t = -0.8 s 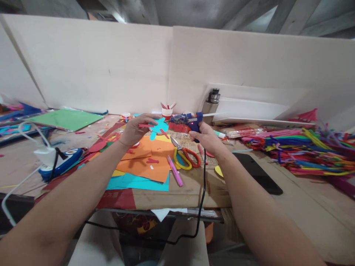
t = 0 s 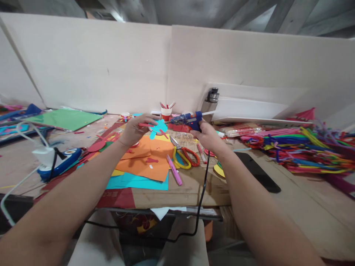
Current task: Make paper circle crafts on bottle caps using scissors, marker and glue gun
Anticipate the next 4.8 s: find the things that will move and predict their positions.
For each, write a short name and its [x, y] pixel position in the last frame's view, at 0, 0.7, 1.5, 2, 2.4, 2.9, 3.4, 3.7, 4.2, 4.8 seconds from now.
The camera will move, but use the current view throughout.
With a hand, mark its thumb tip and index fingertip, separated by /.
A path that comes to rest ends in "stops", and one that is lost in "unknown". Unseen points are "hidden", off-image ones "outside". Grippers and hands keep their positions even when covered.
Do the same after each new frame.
blue hot glue gun: [191, 121] [193, 135] [188, 139] [188, 139] [188, 139] [188, 139] [188, 139] hidden hidden hidden
teal paper circle bottle cap craft: [160, 127] [160, 123] [156, 118] [153, 116] [152, 124] [159, 133] [159, 132] [159, 130] [162, 122] [163, 123]
small red paper strip: [150, 160] [150, 160] [150, 162] [156, 146] [175, 129] [172, 129] [168, 131] hidden hidden hidden
left hand: [156, 129]/[157, 125] [160, 127]/[157, 125] [156, 121]/[153, 120] [154, 121]/[152, 118] [155, 127]/[153, 122] [160, 138]/[155, 131] [157, 134]/[155, 127] [160, 134]/[160, 129] [161, 125]/[160, 126] [163, 126]/[161, 127]
right hand: [190, 131]/[188, 125] [187, 138]/[190, 140] [154, 159]/[150, 160] [162, 147]/[158, 149] [178, 130]/[179, 131] [178, 129]/[173, 127] [175, 131]/[169, 130] [173, 133]/[168, 132] [180, 123]/[179, 124] [178, 126]/[178, 126]

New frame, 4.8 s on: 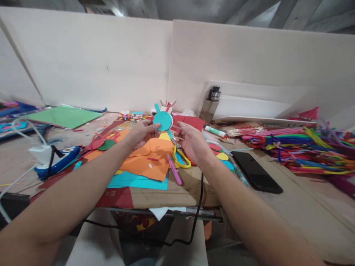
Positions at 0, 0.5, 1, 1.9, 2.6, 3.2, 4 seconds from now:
teal paper circle bottle cap craft: [163, 121] [162, 121] [163, 122] [164, 123] [166, 125] [165, 124] [154, 117]
left hand: [163, 124]/[161, 125] [162, 124]/[161, 125] [163, 125]/[161, 127] [163, 126]/[162, 127] [166, 128]/[163, 131] [165, 128]/[163, 129] [155, 120]/[149, 122]
right hand: [179, 124]/[178, 124] [179, 125]/[179, 124] [179, 125]/[180, 124] [176, 127]/[177, 132] [176, 131]/[180, 135] [175, 131]/[177, 132] [174, 127]/[179, 141]

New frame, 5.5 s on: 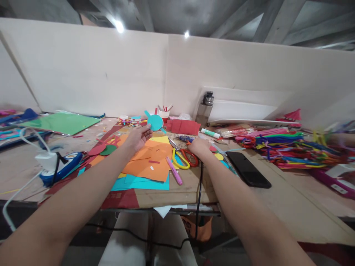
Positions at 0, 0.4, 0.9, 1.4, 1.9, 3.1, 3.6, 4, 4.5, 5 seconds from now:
blue hot glue gun: [188, 140] [197, 123] [190, 119] [187, 124] [187, 124] [188, 125] [191, 124] [190, 135] [190, 141] [190, 141]
teal paper circle bottle cap craft: [155, 123] [156, 127] [154, 134] [154, 135] [154, 135] [155, 136] [156, 133] [159, 129] [154, 118] [151, 118]
left hand: [151, 125]/[148, 126] [152, 130]/[151, 124] [149, 135]/[148, 129] [150, 137]/[147, 129] [150, 135]/[147, 129] [151, 137]/[148, 130] [153, 134]/[150, 128] [154, 133]/[152, 126] [150, 123]/[147, 119] [149, 122]/[144, 121]
right hand: [188, 145]/[192, 142] [194, 132]/[193, 128] [188, 132]/[190, 126] [187, 135]/[187, 131] [187, 135]/[188, 132] [188, 136]/[188, 131] [189, 133]/[189, 131] [189, 139]/[189, 144] [167, 150]/[166, 151] [154, 161]/[154, 162]

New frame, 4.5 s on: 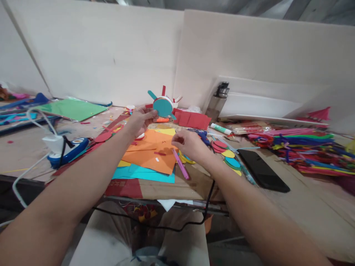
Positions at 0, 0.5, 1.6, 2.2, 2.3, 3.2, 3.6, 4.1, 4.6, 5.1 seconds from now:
teal paper circle bottle cap craft: [163, 107] [160, 107] [163, 131] [162, 129] [163, 128] [173, 109] stops
small red paper strip: [160, 154] [158, 153] [179, 124] [174, 126] [175, 126] [191, 106] stops
left hand: [158, 112]/[156, 108] [157, 111]/[152, 110] [159, 127]/[158, 120] [160, 127]/[158, 120] [160, 126]/[158, 120] [168, 115]/[167, 116] [170, 117]/[168, 117] stops
right hand: [175, 142]/[173, 143] [160, 153]/[160, 154] [184, 126]/[183, 125] [179, 129]/[173, 127] [179, 129]/[173, 127] [175, 131]/[179, 120] [180, 127]/[180, 121] [182, 126]/[183, 119] [188, 119]/[184, 121] [189, 120]/[188, 118]

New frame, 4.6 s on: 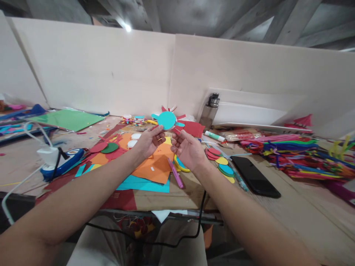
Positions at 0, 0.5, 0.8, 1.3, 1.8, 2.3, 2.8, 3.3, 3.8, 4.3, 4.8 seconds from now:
teal paper circle bottle cap craft: [167, 120] [167, 121] [166, 121] [166, 121] [165, 120] [166, 120] [174, 133] [171, 135] [152, 120] [157, 132] [163, 147]
pink marker: [176, 174] [176, 174] [176, 174] [176, 174] [176, 174] [176, 174] [176, 174] [176, 174] [176, 174] [176, 175] [185, 161]
left hand: [164, 126]/[162, 127] [165, 126]/[162, 128] [164, 125]/[161, 128] [163, 126]/[161, 128] [164, 126]/[159, 128] [163, 126]/[159, 126] [169, 134]/[167, 133] [171, 135]/[169, 136] [152, 118]/[149, 121] [159, 129]/[153, 132] [166, 145]/[160, 148]
right hand: [180, 129]/[178, 131] [181, 130]/[181, 127] [180, 130]/[180, 128] [179, 131]/[179, 128] [179, 131]/[178, 128] [180, 131]/[182, 132] [180, 130]/[180, 133] [173, 136]/[176, 137] [190, 130]/[191, 130] [171, 163]/[169, 162] [178, 154]/[174, 155]

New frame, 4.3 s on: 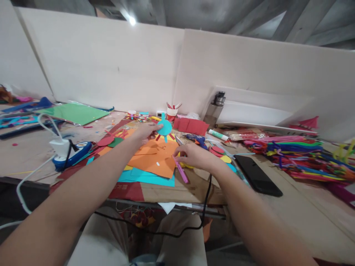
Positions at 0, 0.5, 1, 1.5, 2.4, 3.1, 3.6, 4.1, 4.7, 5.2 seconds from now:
teal paper circle bottle cap craft: [165, 128] [170, 143] [169, 147] [169, 147] [169, 147] [169, 147] [169, 147] [171, 147] [175, 148] [174, 138]
pink marker: [181, 171] [192, 158] [190, 132] [185, 137] [172, 164] stops
left hand: [166, 126]/[159, 128] [171, 141]/[165, 144] [163, 130]/[159, 132] [163, 134]/[160, 137] [164, 144]/[154, 150] [166, 145]/[162, 148] [166, 146]/[162, 150] [169, 146]/[160, 150] [170, 148]/[164, 149] [172, 136]/[167, 135]
right hand: [176, 159]/[174, 159] [183, 151]/[180, 151] [183, 132]/[183, 133] [181, 131]/[179, 143] [180, 144]/[183, 151] [183, 143]/[182, 145] [211, 148]/[214, 147] unknown

